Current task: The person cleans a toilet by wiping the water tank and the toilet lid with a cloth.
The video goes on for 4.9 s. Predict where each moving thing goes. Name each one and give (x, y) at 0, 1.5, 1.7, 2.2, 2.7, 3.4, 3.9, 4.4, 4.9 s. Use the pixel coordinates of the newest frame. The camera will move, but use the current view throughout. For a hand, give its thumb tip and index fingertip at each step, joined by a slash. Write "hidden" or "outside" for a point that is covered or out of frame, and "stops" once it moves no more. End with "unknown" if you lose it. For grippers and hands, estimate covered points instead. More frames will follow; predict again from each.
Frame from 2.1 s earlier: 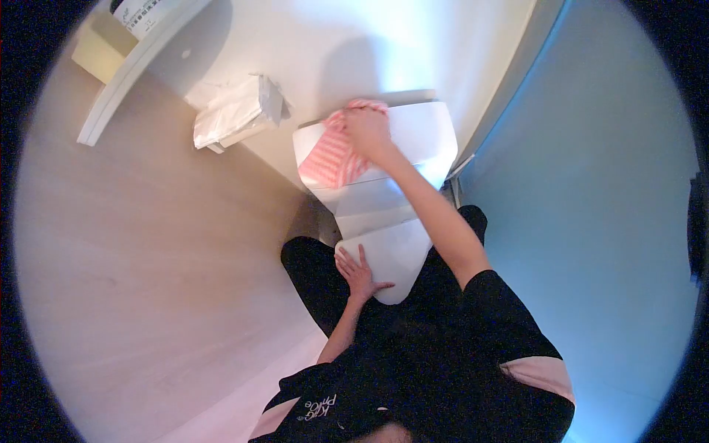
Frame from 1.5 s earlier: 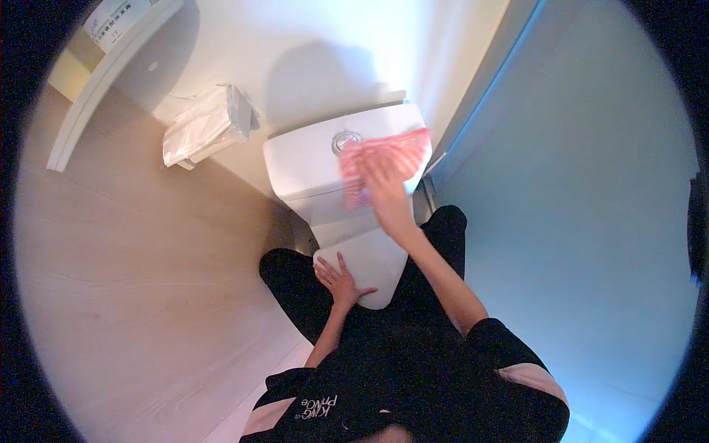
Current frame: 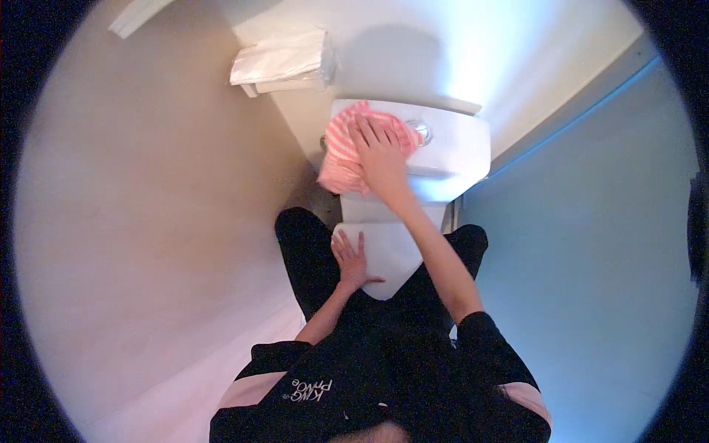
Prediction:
pink and white striped cloth: (357, 144) (473, 148) (464, 163) (452, 191) (380, 200) (395, 200) (341, 153) (360, 155) (334, 192)
left hand: (383, 280)/(359, 232) (384, 281)/(359, 233) (384, 282)/(361, 234) (384, 282)/(360, 234) (384, 283)/(359, 234) (383, 282)/(359, 234) (369, 225)/(346, 204) (350, 164)/(329, 153) (343, 165)/(345, 167)
right hand: (349, 159)/(354, 125) (481, 150)/(483, 143) (464, 176)/(492, 161) (446, 191)/(457, 183) (378, 211)/(367, 193) (374, 207)/(361, 193) (341, 160)/(342, 129) (408, 227)/(401, 207) (464, 279)/(460, 271)

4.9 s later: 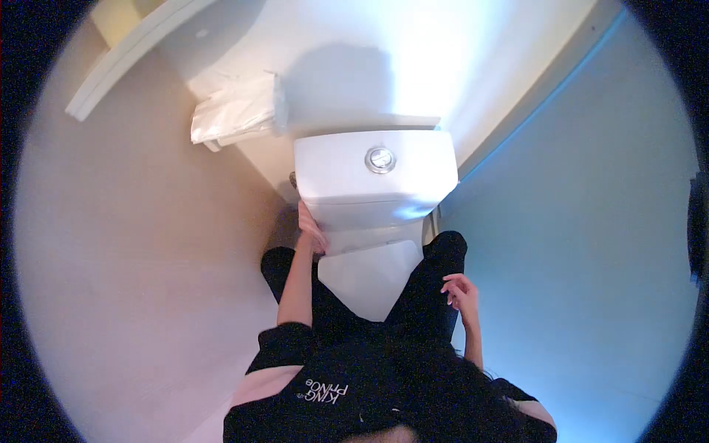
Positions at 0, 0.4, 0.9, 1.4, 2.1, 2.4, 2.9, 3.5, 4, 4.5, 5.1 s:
pink and white striped cloth: (311, 225) (308, 163) (383, 155) (429, 175) (427, 213) (355, 205) (316, 199) (347, 187) (327, 178) (305, 200) (430, 181)
left hand: (315, 198)/(318, 198) (325, 165)/(313, 142) (439, 156)/(431, 140) (461, 230)/(466, 214) (429, 225)/(435, 213) (356, 219)/(353, 203) (295, 196)/(303, 183) (352, 180)/(342, 160) (306, 164)/(301, 148) (304, 199)/(314, 214) (455, 195)/(448, 174)
right hand: (451, 286)/(445, 279) (447, 287)/(433, 291) (439, 284)/(426, 289) (436, 283)/(418, 286) outside outside outside outside outside outside (480, 312)/(469, 315)

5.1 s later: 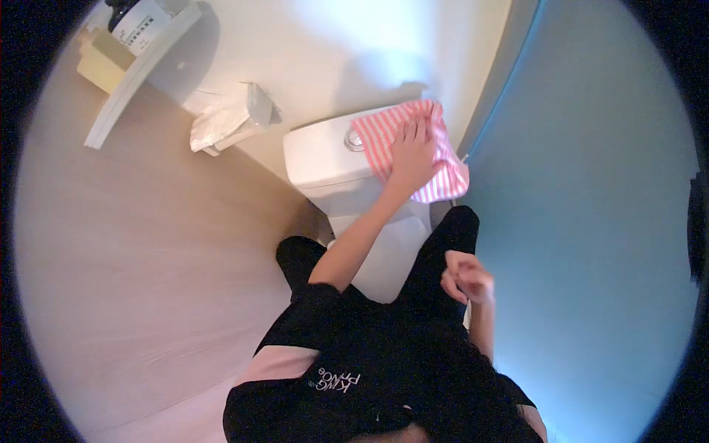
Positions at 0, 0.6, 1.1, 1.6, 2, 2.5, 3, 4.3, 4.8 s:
pink and white striped cloth: (413, 150) (390, 208) (331, 150) (317, 162) (322, 213) (348, 159) (407, 131) (392, 209) (315, 189)
left hand: (441, 160)/(430, 140) (388, 213)/(388, 211) (337, 149)/(322, 124) (292, 165)/(302, 159) (318, 204)/(333, 210) (363, 184)/(366, 144) (443, 147)/(440, 122) (400, 219)/(405, 216) (318, 186)/(309, 181)
right hand: (466, 275)/(460, 281) (462, 245)/(461, 252) (443, 237)/(440, 243) (445, 239)/(443, 245) (444, 238)/(440, 241) (440, 237)/(433, 238) (439, 239)/(433, 239) (437, 243)/(433, 242) (423, 241)/(420, 240)

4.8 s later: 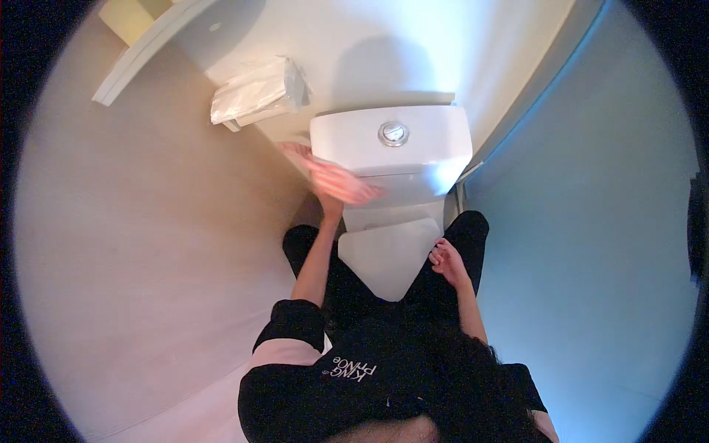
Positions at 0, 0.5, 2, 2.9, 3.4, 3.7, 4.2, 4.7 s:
pink and white striped cloth: (336, 179) (321, 188) (441, 184) (331, 149) (341, 207) (338, 164) (453, 136) (447, 154)
left hand: (339, 177)/(329, 170) (315, 173)/(328, 164) (448, 200)/(454, 193) (316, 164)/(317, 154) (342, 195)/(351, 192) (384, 174)/(387, 168) (479, 149)/(479, 135) (448, 171)/(471, 159)

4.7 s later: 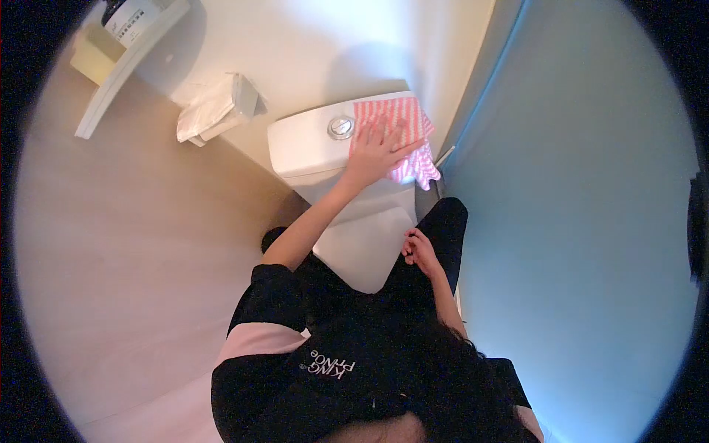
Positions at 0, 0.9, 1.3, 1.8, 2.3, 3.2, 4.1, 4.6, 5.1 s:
pink and white striped cloth: (395, 138) (307, 142) (310, 182) (340, 196) (404, 186) (358, 194) (365, 204) (389, 198) (394, 202)
left hand: (399, 155)/(420, 140) (300, 129)/(288, 116) (307, 184)/(295, 181) (375, 192)/(376, 193) (411, 176)/(411, 178) (381, 184)/(381, 186) (368, 256)/(371, 239) (381, 266)/(378, 239) (382, 266)/(380, 238)
right hand: (408, 238)/(405, 236) (403, 238)/(401, 235) (399, 240)/(397, 236) (398, 239)/(396, 236) (404, 239)/(401, 236) (400, 241)/(398, 236) (337, 224)/(333, 219) (375, 221)/(365, 210) (364, 212)/(362, 210)

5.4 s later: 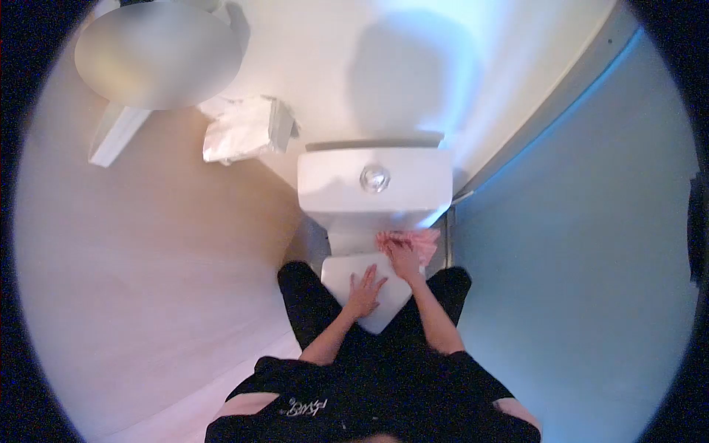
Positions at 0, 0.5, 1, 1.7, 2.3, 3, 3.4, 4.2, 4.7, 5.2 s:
pink and white striped cloth: (410, 244) (408, 276) (398, 249) (372, 255) (431, 304) (413, 325) (414, 282) (415, 317) (400, 257) (407, 321)
left hand: (381, 302)/(384, 279) (350, 341)/(329, 336) (361, 341)/(353, 339) (348, 419)/(345, 418) (344, 435)/(334, 423) (358, 441)/(344, 428) outside/(350, 431) (352, 442)/(352, 430) (358, 436)/(352, 428) (350, 440)/(352, 428)
right hand: (388, 250)/(387, 243) (395, 310)/(393, 306) (378, 288)/(380, 263) (364, 273)/(367, 259) (427, 304)/(431, 295) (414, 342)/(414, 329) (400, 295)/(414, 280) (407, 340)/(413, 326) (381, 269)/(387, 254) (404, 343)/(404, 330)

